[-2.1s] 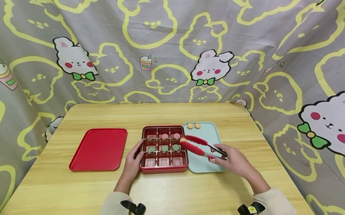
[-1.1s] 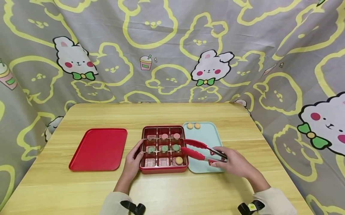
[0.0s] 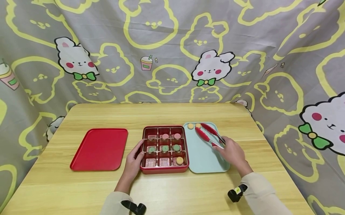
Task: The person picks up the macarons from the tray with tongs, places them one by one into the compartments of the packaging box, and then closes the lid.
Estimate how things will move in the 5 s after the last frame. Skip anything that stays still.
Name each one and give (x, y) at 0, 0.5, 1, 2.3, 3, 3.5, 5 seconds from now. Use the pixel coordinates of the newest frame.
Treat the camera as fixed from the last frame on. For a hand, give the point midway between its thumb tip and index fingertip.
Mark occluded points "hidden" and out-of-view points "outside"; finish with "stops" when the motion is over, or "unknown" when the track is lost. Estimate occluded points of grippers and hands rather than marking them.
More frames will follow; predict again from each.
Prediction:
red and steel tongs: (213, 138) (213, 137) (213, 137) (197, 150) (194, 159) (198, 151) (207, 137)
yellow macaron: (198, 126) (198, 126) (198, 126) (172, 142) (165, 163) stops
right hand: (219, 143) (218, 141) (219, 142) (203, 154) (201, 161) (204, 154) (212, 141)

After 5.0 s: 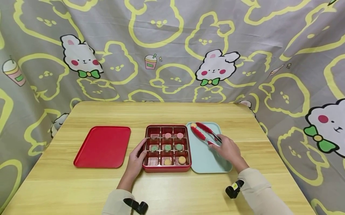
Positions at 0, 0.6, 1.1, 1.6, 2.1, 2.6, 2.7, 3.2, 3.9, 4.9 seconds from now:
red and steel tongs: (210, 137) (210, 136) (209, 135) (199, 140) (187, 149) (181, 160) (180, 161) (182, 158) (207, 142) (241, 141)
yellow macaron: (194, 125) (194, 125) (192, 122) (178, 128) (163, 141) (156, 155) (155, 158) stops
right hand: (215, 141) (215, 140) (215, 141) (205, 147) (194, 155) (188, 164) (188, 164) (190, 161) (212, 148) (244, 148)

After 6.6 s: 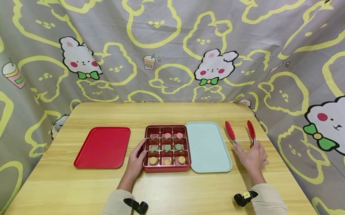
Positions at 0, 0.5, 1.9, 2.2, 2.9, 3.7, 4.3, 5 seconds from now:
red box lid: (103, 148) (103, 148) (105, 147) (105, 147) (109, 145) (122, 143) (123, 142) (118, 144)
left hand: (146, 145) (141, 142) (78, 147) (80, 148) (80, 145) (90, 147) (93, 146) (88, 148)
right hand: (247, 144) (217, 134) (116, 153) (111, 162) (115, 159) (121, 155) stops

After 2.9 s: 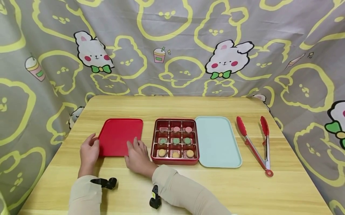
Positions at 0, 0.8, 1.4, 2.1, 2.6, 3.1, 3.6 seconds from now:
red box lid: (120, 137) (132, 135) (133, 135) (128, 136) (126, 136) (121, 129) (131, 115)
left hand: (94, 136) (103, 138) (105, 138) (101, 139) (102, 138) (93, 132) (104, 113)
right hand: (125, 150) (131, 147) (132, 147) (133, 147) (132, 147) (126, 134) (148, 113)

